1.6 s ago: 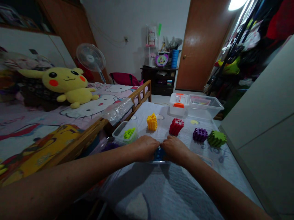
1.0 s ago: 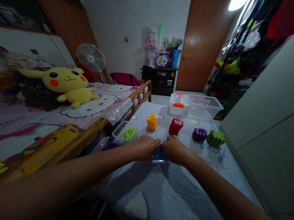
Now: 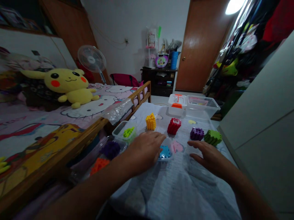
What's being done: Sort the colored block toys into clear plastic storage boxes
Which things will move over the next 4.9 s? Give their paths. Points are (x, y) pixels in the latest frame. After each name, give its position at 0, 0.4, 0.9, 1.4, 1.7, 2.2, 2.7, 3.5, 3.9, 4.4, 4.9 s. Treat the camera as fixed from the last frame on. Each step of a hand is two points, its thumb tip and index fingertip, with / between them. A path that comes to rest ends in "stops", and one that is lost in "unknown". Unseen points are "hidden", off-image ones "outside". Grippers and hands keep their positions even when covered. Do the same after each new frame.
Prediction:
small clear plastic container: (164, 155) (164, 155) (158, 152) (158, 154) (159, 154) (164, 153) (164, 153) (164, 153) (163, 153) (164, 154) (165, 153)
small clear plastic lid: (201, 170) (193, 164) (183, 150) (159, 147) (160, 147) (164, 148) (165, 148) (164, 147) (163, 147) (165, 149) (165, 148)
left hand: (158, 149)/(164, 141) (154, 164)/(142, 140) (148, 146)/(145, 137) (145, 140)/(149, 135) (155, 146)/(148, 135) (156, 146)/(151, 136) (156, 146)/(152, 137) (155, 147)/(150, 137) (152, 144)/(148, 136) (153, 144)/(152, 142) (154, 146)/(150, 145)
right hand: (192, 156)/(186, 145) (201, 178)/(195, 152) (186, 166)/(180, 139) (162, 160)/(159, 137) (163, 162)/(162, 136) (168, 159)/(182, 140) (170, 157)/(182, 141) (170, 156)/(177, 144) (174, 152)/(177, 142) (177, 148)/(176, 142) (183, 146)/(178, 142)

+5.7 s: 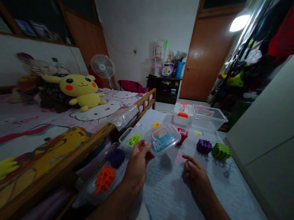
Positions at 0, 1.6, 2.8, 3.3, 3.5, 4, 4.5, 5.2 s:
small clear plastic container: (164, 141) hidden (144, 124) stops
small clear plastic lid: (164, 137) hidden (144, 121) stops
blue toy blocks: (163, 142) hidden (145, 123) stops
clear storage box with orange latches: (183, 117) (183, 117) (183, 117) (181, 117) (183, 115) (191, 106) (203, 164) (191, 173)
clear lid with orange handle: (183, 109) (183, 109) (183, 109) (183, 109) (187, 107) (201, 99) (211, 154) (191, 163)

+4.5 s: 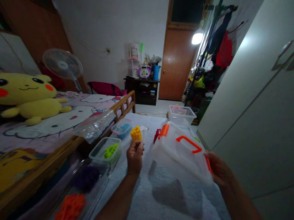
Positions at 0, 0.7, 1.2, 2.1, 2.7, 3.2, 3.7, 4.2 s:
clear storage box with orange latches: (179, 160) (169, 172) (169, 172) (163, 172) (159, 174) (157, 173) (156, 175) (155, 172)
clear lid with orange handle: (185, 150) (169, 163) (169, 163) (164, 163) (161, 165) (170, 162) (221, 174) (201, 177)
left hand: (142, 143)/(143, 147) (151, 148)/(147, 147) (149, 147)/(147, 148) (141, 150)/(144, 146) (143, 144)/(147, 144) (146, 148)/(149, 144) (140, 157)/(145, 145) (140, 155)/(143, 145)
right hand: (202, 154)/(196, 149) (189, 156)/(186, 151) (188, 157)/(185, 152) (187, 158)/(185, 156) (166, 176)/(160, 174) (179, 159)/(171, 156) (227, 176)/(219, 171) (202, 176)/(193, 172)

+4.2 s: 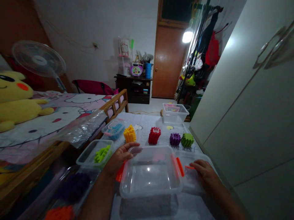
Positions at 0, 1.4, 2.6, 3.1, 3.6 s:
clear storage box with orange latches: (150, 172) (153, 167) stops
clear lid with orange handle: (195, 171) (187, 174) stops
stack of red toy blocks: (154, 136) (154, 136) (152, 136) (152, 135) (149, 140)
left hand: (134, 156)/(138, 146) (129, 145)/(128, 144) stops
right hand: (196, 171)/(188, 167) (166, 135)/(165, 130) (154, 141)/(151, 132) (155, 139)/(151, 131) (151, 150)/(143, 136)

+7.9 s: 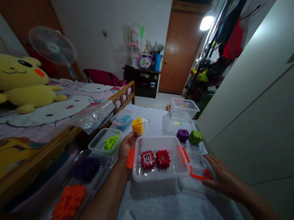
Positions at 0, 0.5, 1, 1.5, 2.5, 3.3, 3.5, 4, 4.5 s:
clear storage box with orange latches: (158, 159) (156, 159) (157, 159) (157, 159) (158, 162) (156, 164) (156, 164) (156, 165) (159, 165)
clear lid with orange handle: (198, 173) (198, 173) (199, 174) (199, 173) (156, 156) (155, 157) (156, 158) (157, 159) (160, 158)
right hand: (204, 181)/(201, 159) (203, 190)/(193, 159) (202, 177)/(197, 175) (196, 168)/(196, 173) (159, 150)/(156, 150) (155, 153)/(154, 154) (155, 155)/(154, 156) (157, 157)/(152, 155) (179, 151)/(182, 141)

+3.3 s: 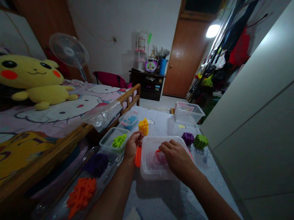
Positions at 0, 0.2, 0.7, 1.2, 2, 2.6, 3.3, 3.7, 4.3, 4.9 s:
clear storage box with orange latches: (162, 164) (162, 164) (163, 164) (165, 165) (166, 165) (164, 165) (166, 165) (165, 164) (169, 153) (165, 114)
clear lid with orange handle: (163, 156) (163, 157) (166, 158) (167, 158) (169, 159) (167, 158) (168, 159) (168, 159) (171, 146) (166, 106)
stack of red toy blocks: (160, 159) (160, 159) (160, 159) (165, 159) (165, 159) (164, 160) (165, 160) (165, 160) (168, 148) (162, 116)
left hand: (141, 134)/(140, 134) (141, 134)/(140, 133) (146, 136)/(144, 132) (147, 138)/(145, 133) (150, 154)/(145, 135) (148, 152)/(147, 137) (147, 152)/(144, 136) (149, 153)/(145, 137) (146, 131)/(149, 129) (146, 138)/(146, 135)
right hand: (161, 153)/(160, 154) (161, 155)/(160, 156) (164, 157)/(158, 155) (185, 153)/(187, 144) (186, 157)/(187, 146) (185, 159)/(183, 146) (185, 159)/(185, 148) (185, 162)/(181, 149) (187, 147)/(185, 148) (177, 113)/(177, 114)

